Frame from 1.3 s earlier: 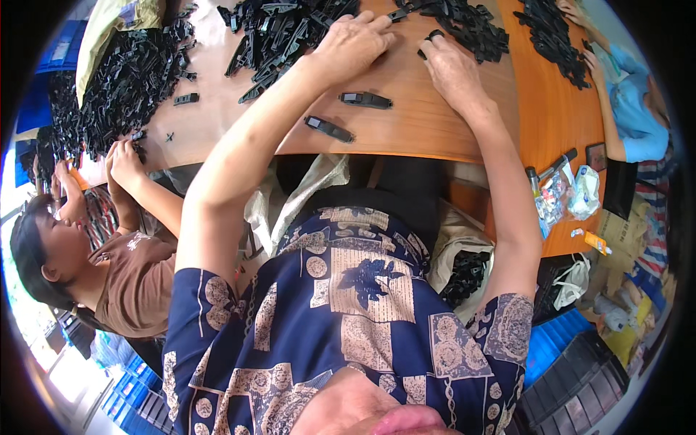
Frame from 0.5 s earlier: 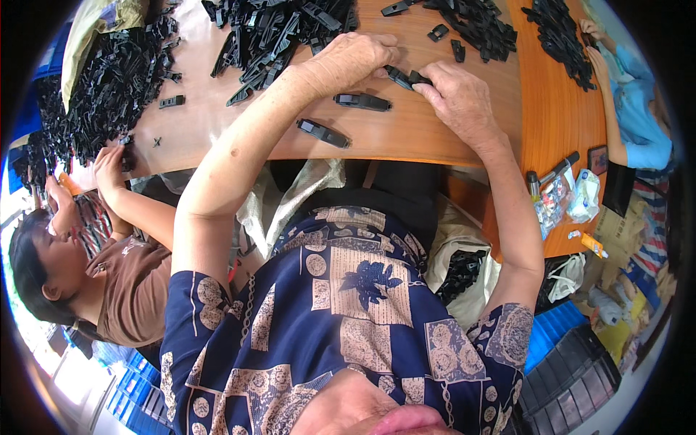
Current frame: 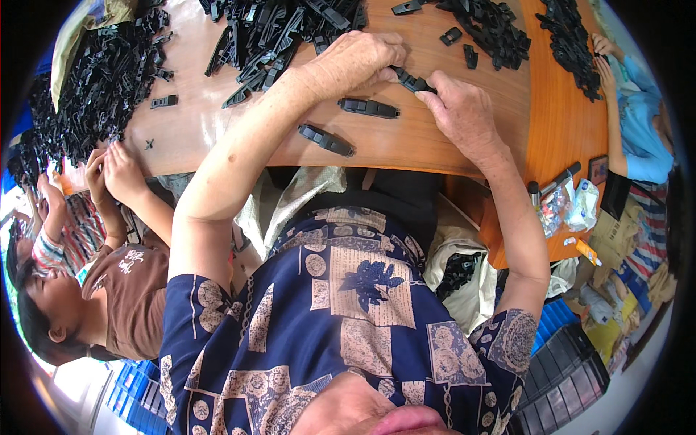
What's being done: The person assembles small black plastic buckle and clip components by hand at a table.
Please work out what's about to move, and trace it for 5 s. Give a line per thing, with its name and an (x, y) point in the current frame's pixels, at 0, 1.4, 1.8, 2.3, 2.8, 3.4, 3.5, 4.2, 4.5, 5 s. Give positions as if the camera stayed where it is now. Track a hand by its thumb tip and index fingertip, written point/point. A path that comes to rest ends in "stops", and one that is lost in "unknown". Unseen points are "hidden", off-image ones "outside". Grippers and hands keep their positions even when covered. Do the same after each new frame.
long black buckle body: (407, 78) (401, 79) (401, 79) (401, 79) (401, 79) (395, 77) (374, 89) hidden hidden hidden
long black buckle body: hidden (407, 42) (413, 54) (422, 52) (422, 49) (409, 59) (390, 69) hidden hidden hidden
small black clip: (470, 55) (464, 71) (442, 62) (449, 60) (441, 53) hidden hidden hidden hidden hidden
left hand: (391, 75)/(396, 60) (402, 26)/(415, 15) (395, 31)/(407, 21) (398, 44)/(407, 35) (398, 38)/(412, 34) (313, 145)/(312, 153) (314, 151)/(312, 147) (275, 179)/(265, 162) (264, 78)/(251, 59) (303, 80)/(299, 61)
right hand: (419, 95)/(437, 94) (460, 73)/(466, 65) (439, 68)/(448, 67) (450, 66)/(457, 58) (441, 59)/(452, 57) (413, 69)/(416, 54) (396, 83)/(401, 66) (310, 158)/(305, 147) (447, 66)/(449, 51) (458, 37)/(447, 26)

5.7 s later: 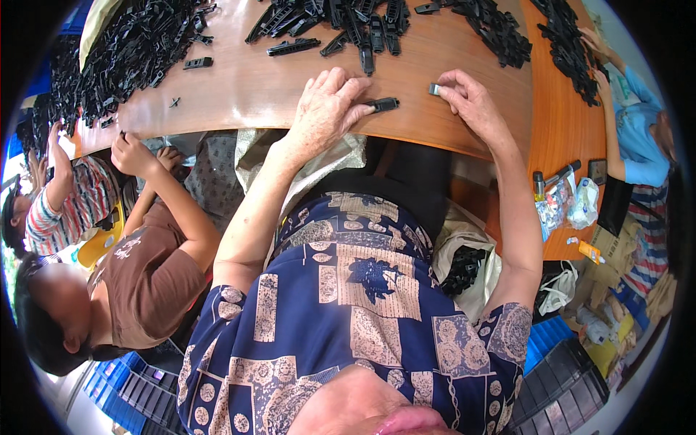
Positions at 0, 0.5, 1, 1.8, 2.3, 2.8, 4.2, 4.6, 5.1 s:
long black buckle body: (380, 105) (380, 114) (379, 113) (411, 110) (411, 110) (411, 110) hidden hidden hidden
small black clip: (436, 89) (404, 111) (389, 111) hidden hidden hidden hidden hidden hidden
long black buckle body: (294, 47) (294, 47) (294, 47) (303, 61) (380, 68) (383, 68) (372, 79) (394, 93) (394, 93)
small black clip: hidden hidden hidden (477, 33) (453, 81) (434, 98) (387, 84) hidden hidden
long black buckle body: hidden hidden hidden hidden hidden hidden hidden (352, 47) (372, 69)
small black clip: hidden hidden hidden hidden hidden hidden hidden (478, 34) (473, 61)
left hand: (366, 107)/(365, 88) (368, 117)/(366, 102) (367, 122)/(366, 106) (294, 74)/(288, 64) (362, 70)/(367, 60) (376, 80)/(389, 61) (367, 90)/(374, 66) (351, 64)/(359, 45) (367, 79)/(370, 65)
right hand: (439, 90)/(437, 84) (407, 120)/(411, 108) (385, 120)/(399, 115) (472, 42)/(477, 35) (453, 87)/(456, 79) (430, 105)/(437, 95) (390, 87)/(393, 76) (477, 41)/(480, 30) (470, 65)/(480, 58)

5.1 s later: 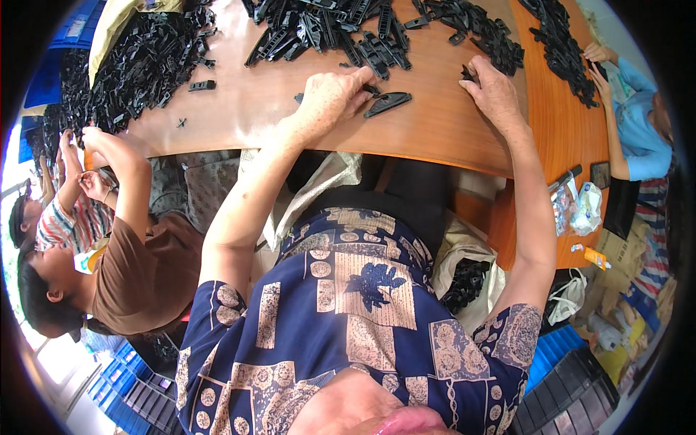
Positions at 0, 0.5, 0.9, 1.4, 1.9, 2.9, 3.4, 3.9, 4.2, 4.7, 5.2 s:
long black buckle body: (368, 88) (369, 90) (397, 96) (392, 100) (384, 85) hidden hidden hidden hidden hidden hidden
small black clip: (468, 74) (425, 83) (417, 110) (414, 101) (397, 85) hidden hidden hidden hidden hidden hidden
long black buckle body: hidden hidden hidden hidden hidden hidden hidden (464, 90) (415, 122) (383, 134) (383, 134)
long black buckle body: hidden hidden hidden hidden hidden hidden (364, 122) (364, 122) (364, 122) (359, 114) (383, 125)
long black buckle body: hidden hidden hidden hidden hidden hidden hidden (340, 92) (343, 86) (349, 92) (394, 104)
left hand: (364, 99)/(365, 84) (356, 103)/(356, 94) (385, 100)/(393, 86) (376, 105)/(372, 92) (376, 90)/(368, 82) (325, 145)/(316, 130) (356, 80)/(344, 67) (334, 105)/(331, 90) (336, 96)/(330, 85) (362, 134)/(353, 108) (370, 132)/(385, 114)
right hand: (464, 78)/(474, 70) (426, 87)/(427, 76) (419, 119)/(422, 108) (415, 107)/(423, 99) (392, 87)/(398, 77) (338, 138)/(339, 133) (491, 69)/(502, 63) (459, 87)/(465, 85) (414, 113)/(428, 110) (377, 86)/(381, 72) (394, 79)/(384, 73)

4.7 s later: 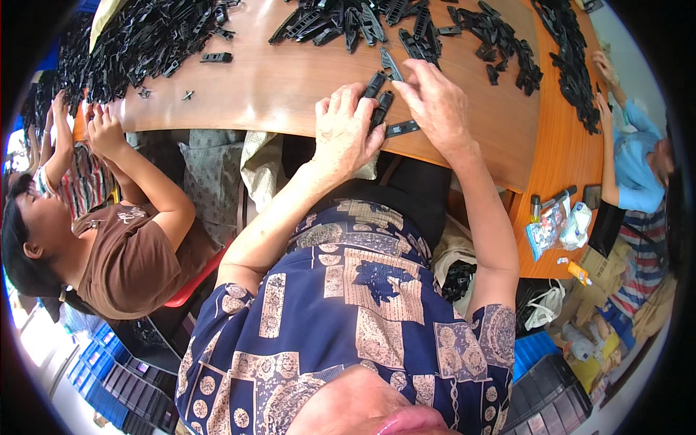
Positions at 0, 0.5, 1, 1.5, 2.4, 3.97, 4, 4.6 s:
long black buckle body: (382, 109) (407, 124) (408, 113) (408, 113) (408, 113) (404, 113) (402, 113) (412, 123)
long black buckle body: (374, 85) (417, 103) (412, 100) stops
long black buckle body: (391, 66) (400, 76) (392, 81) stops
small black clip: hidden hidden (493, 69) (470, 103) (448, 122) hidden hidden hidden
small black clip: hidden hidden hidden hidden hidden (453, 123) (449, 122) (431, 130)
left hand: (379, 128)/(375, 101) (388, 127)/(407, 112) (388, 139)/(401, 117) (389, 129)/(397, 119) (389, 141)/(391, 127) (381, 115)/(378, 100) (382, 121)/(381, 105) (390, 126)/(392, 114)
right hand: (403, 83)/(409, 70) (419, 79)/(408, 71) (490, 72)/(499, 61) (468, 107)/(472, 97) (441, 130)/(447, 121) (449, 130)/(455, 124) (442, 130)/(449, 123) (423, 139)/(432, 132)

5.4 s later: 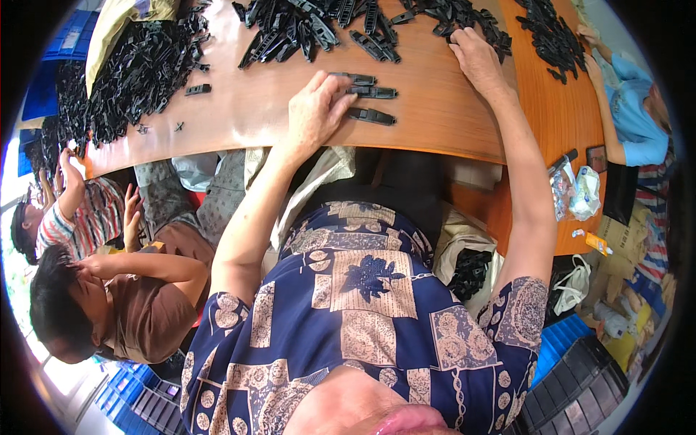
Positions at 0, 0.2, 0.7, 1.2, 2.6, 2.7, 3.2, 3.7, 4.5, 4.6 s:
long black buckle body: (356, 79) (356, 79) (356, 79) (356, 79) (378, 76) (384, 79) (386, 82) (381, 79) (400, 89) (400, 89)
small black clip: (450, 39) (432, 70) (446, 103) (408, 104) hidden hidden hidden hidden hidden hidden
small black clip: hidden hidden hidden hidden (441, 81) (439, 84) (413, 85) (394, 83) hidden hidden
left hand: (355, 101)/(347, 87) (356, 97)/(353, 87) (359, 103)/(358, 92) (363, 108)/(363, 97) (358, 78)/(357, 68) (367, 80)/(367, 68) (374, 88)/(372, 76) (371, 89)/(370, 78) (392, 77)/(395, 63) (394, 75)/(398, 58)
right hand: (452, 45)/(455, 40) (431, 70)/(434, 65) (449, 109)/(448, 97) (406, 111)/(410, 103) (445, 78)/(438, 72) (442, 82)/(437, 78) (412, 91)/(416, 82) (397, 85)/(406, 79) (454, 77)/(445, 76) (454, 79)/(447, 78)

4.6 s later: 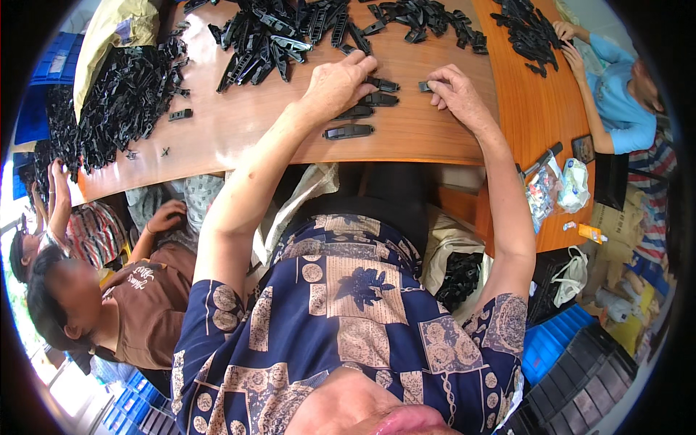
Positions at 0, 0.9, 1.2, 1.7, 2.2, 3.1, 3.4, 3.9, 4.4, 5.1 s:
small black clip: (426, 86) (394, 89) hidden hidden hidden hidden hidden hidden hidden hidden
long black buckle body: hidden hidden (363, 60) (390, 70) (390, 74) stops
small black clip: hidden hidden (465, 47) (441, 72) (420, 71) hidden hidden hidden hidden hidden
long black buckle body: hidden hidden hidden (361, 37) (361, 37) (368, 48) (376, 50) (385, 56) (392, 64) (386, 65)
small black clip: hidden hidden hidden hidden hidden hidden (454, 50) (433, 58) (432, 65) (401, 66)
left hand: (372, 85)/(374, 68) (371, 92)/(369, 80) (368, 81)/(370, 70) (373, 74)/(374, 61) (373, 79)/(375, 66) (356, 51)/(369, 39) (361, 48)/(368, 42) (375, 62)/(376, 53) (376, 66)/(374, 52) (379, 70)/(375, 60)
right hand: (433, 83)/(425, 82) (388, 93)/(400, 88) (466, 54)/(465, 44) (436, 76)/(439, 67) (418, 76)/(421, 70) (472, 39)/(473, 24) (455, 54)/(455, 42) (434, 66)/(432, 58) (429, 70)/(433, 62) (403, 67)/(409, 64)

